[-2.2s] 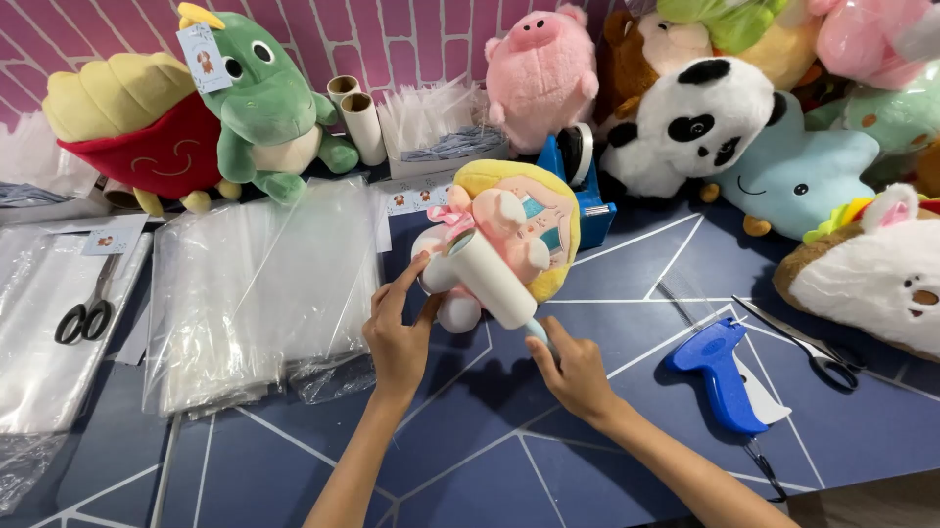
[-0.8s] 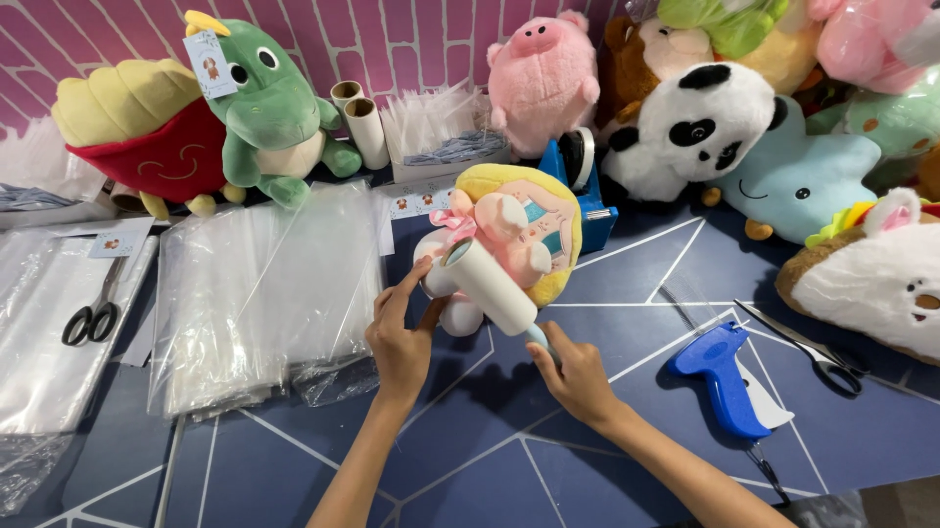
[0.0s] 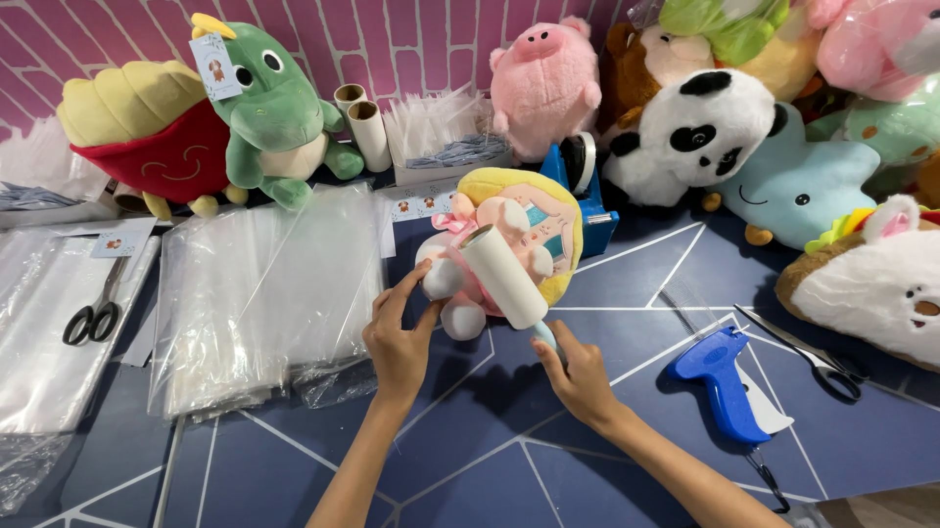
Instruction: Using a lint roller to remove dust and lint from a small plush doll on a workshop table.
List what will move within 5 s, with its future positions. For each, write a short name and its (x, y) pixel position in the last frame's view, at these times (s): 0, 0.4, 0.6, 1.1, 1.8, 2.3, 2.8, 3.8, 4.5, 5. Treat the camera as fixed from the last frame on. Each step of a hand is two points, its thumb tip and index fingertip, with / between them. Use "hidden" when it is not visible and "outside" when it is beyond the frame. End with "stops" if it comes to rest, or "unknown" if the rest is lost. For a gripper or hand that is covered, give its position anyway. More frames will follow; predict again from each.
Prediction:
white lint roller with light blue handle: (505, 279) (488, 303) (501, 283) (504, 279) (516, 283) (487, 314) (515, 288) (487, 322) (518, 279) (503, 308)
left hand: (444, 299)/(425, 269) (443, 302)/(429, 271) (437, 297)/(432, 270) (437, 298)/(424, 269) (457, 304)/(441, 273) (452, 311)/(440, 279) (456, 310)/(436, 285) (454, 321)/(444, 285) (456, 320)/(445, 286) (466, 318)/(448, 285)
right hand: (539, 342)/(536, 343) (525, 355)/(528, 352) (534, 341)/(536, 340) (537, 338)/(535, 344) (546, 341)/(536, 340) (535, 361)/(541, 349) (549, 351)/(549, 347) (537, 369)/(537, 356) (552, 343)/(548, 338) (546, 362)/(543, 354)

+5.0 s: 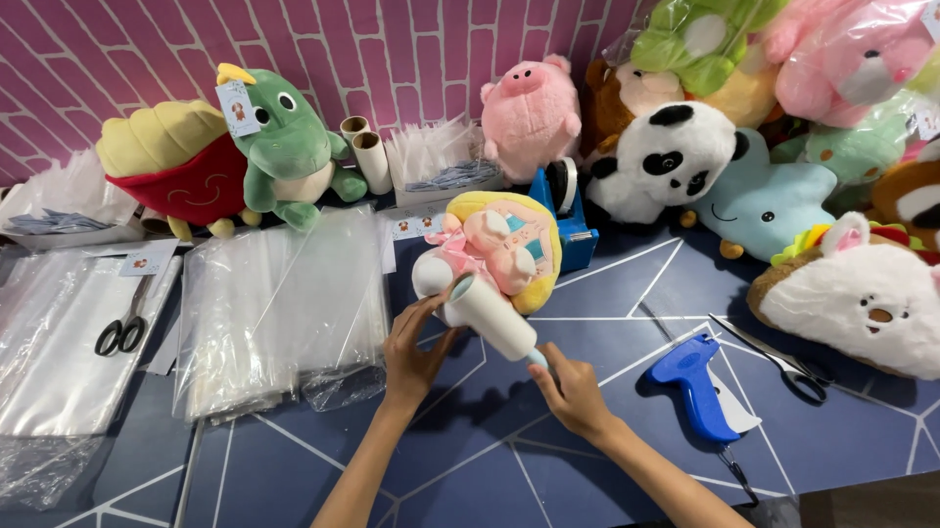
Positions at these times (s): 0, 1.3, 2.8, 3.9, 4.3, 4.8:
plush doll with yellow hair and pink dress: (489, 257) (486, 256) (486, 256) (466, 241) (471, 255) (467, 259)
white lint roller with light blue handle: (495, 318) (508, 308) (522, 289) (562, 280) (513, 291) (549, 269)
left hand: (461, 327)/(444, 298) (460, 326)/(443, 296) (468, 325)/(412, 286) (441, 277)/(458, 260) (440, 316)/(453, 287) (481, 310)/(426, 269)
right hand: (534, 367)/(532, 360) (541, 361)/(542, 362) (549, 346)/(542, 357) (576, 339)/(561, 344) (559, 336)/(559, 325) (578, 332)/(573, 330)

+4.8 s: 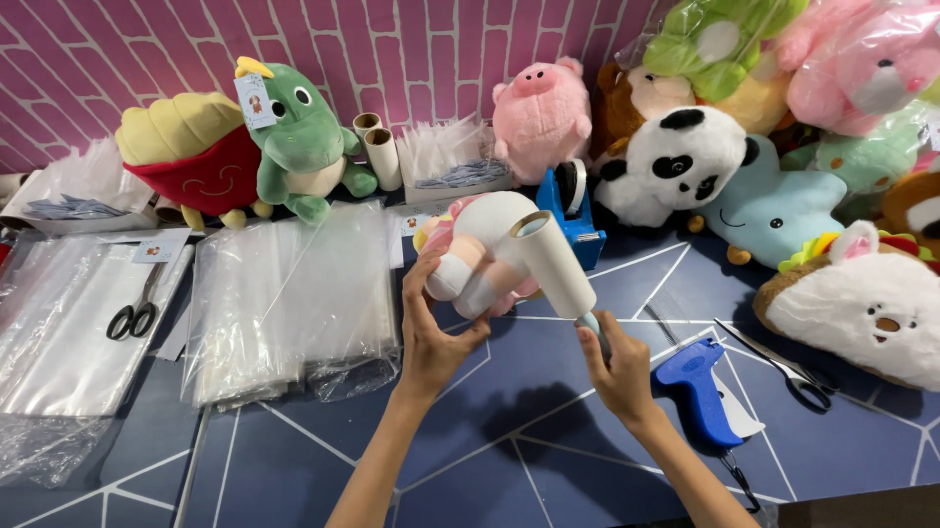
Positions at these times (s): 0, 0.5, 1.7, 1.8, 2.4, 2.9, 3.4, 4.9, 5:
white lint roller with light blue handle: (557, 267) (517, 308) (559, 285) (519, 325) (516, 324) (523, 320) (522, 320) (553, 293) (516, 328)
left hand: (489, 304)/(436, 261) (476, 316)/(437, 277) (486, 332)/(462, 300) (490, 335)/(460, 299) (490, 334)/(460, 298) (492, 333)/(461, 296) (491, 331)/(459, 292) stops
right hand: (584, 330)/(579, 328) (547, 356)/(549, 354) (572, 346)/(561, 342) (552, 367)/(559, 372) (553, 366)/(553, 356) (558, 364)/(559, 355) (552, 368)/(553, 358) (562, 353)/(560, 347) (544, 369)/(555, 370)

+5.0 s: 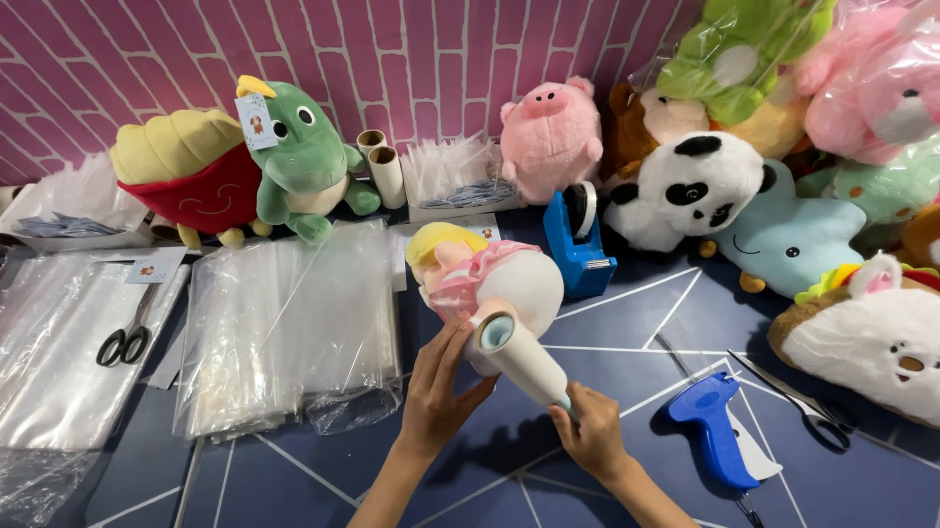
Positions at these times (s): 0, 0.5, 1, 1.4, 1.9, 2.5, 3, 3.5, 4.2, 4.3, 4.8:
white lint roller with light blue handle: (524, 361) (532, 355) (564, 318) (551, 322) (556, 321) (538, 320) (551, 311) (573, 296) (538, 335) (522, 348) (567, 315)
left hand: (495, 367)/(469, 330) (496, 367)/(472, 331) (478, 356)/(467, 331) (470, 354)/(462, 333) (483, 358)/(478, 341) (482, 359)/(468, 338) (480, 360)/(471, 339) (471, 365)/(470, 341) (489, 366)/(481, 342) (496, 369)/(479, 339) (459, 357)/(483, 346)
right hand: (554, 406)/(565, 405) (561, 401)/(567, 396) (578, 382)/(570, 374) (586, 381)/(589, 366) (600, 396)/(608, 395) (576, 394)/(583, 383) (593, 384)/(598, 375) (594, 373)/(602, 386) (569, 401)/(569, 390) (556, 410)/(558, 398) (583, 387)/(576, 389)

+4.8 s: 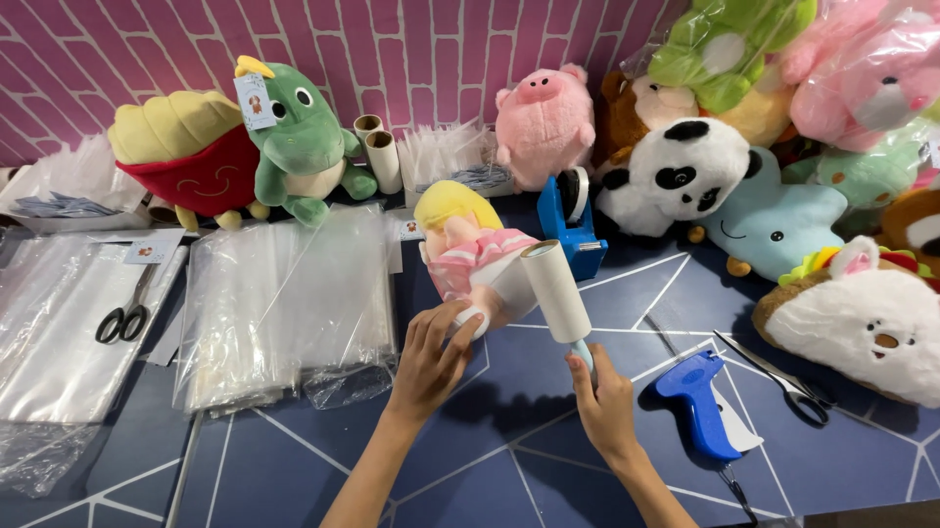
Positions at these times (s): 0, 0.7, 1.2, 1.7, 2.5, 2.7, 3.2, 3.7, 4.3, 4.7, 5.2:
plush doll with yellow hair and pink dress: (473, 255) (479, 253) (467, 257) (484, 265) (476, 256) (475, 258) (482, 263) (483, 262) (483, 285) stops
white lint roller with light blue handle: (558, 293) (568, 287) (565, 287) (526, 306) (549, 300) (543, 302) (546, 300) (550, 292) (499, 291) (506, 272) (496, 285)
left hand: (454, 332)/(477, 318) (457, 341)/(454, 317) (416, 337)/(439, 307) (414, 316)/(434, 297) (443, 327)/(436, 283) (487, 318)/(432, 283) (446, 325)/(441, 287) (475, 317)/(430, 273) (472, 337)/(426, 278) (484, 335)/(439, 291) (490, 336)/(440, 289)
right hand: (573, 361)/(567, 364) (584, 354)/(575, 361) (581, 355)/(572, 361) (554, 367)/(560, 378) (572, 364)/(566, 371) (566, 366)/(564, 372) (569, 366)/(565, 370) (570, 358)/(560, 366) (534, 346)/(537, 358) (545, 322)/(564, 339) (542, 336)/(561, 359)

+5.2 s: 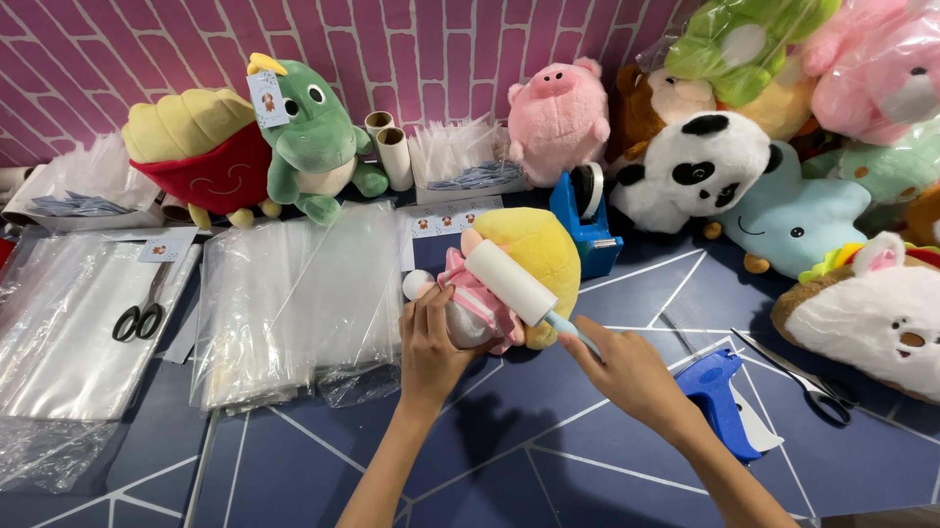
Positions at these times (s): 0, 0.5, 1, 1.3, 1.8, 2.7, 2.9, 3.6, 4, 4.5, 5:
white lint roller with light blue handle: (513, 283) (515, 287) (542, 261) (509, 291) (524, 275) (543, 267) (552, 270) (551, 272) (523, 286) stops
left hand: (506, 335)/(456, 288) (493, 331)/(452, 284) (483, 320)/(440, 278) (487, 322)/(441, 278) (491, 325)/(443, 283) (495, 327)/(452, 282) (495, 337)/(470, 289) (497, 334)/(462, 285) stops
right hand: (560, 335)/(579, 358) (557, 354)/(564, 356) (571, 331)/(577, 325) (549, 355)/(557, 348) (565, 342)/(564, 343) (565, 333)/(567, 347) (571, 328)/(573, 344) (574, 331)/(577, 336) (550, 341)/(553, 337) (557, 350)/(558, 337) (554, 342)/(561, 345)

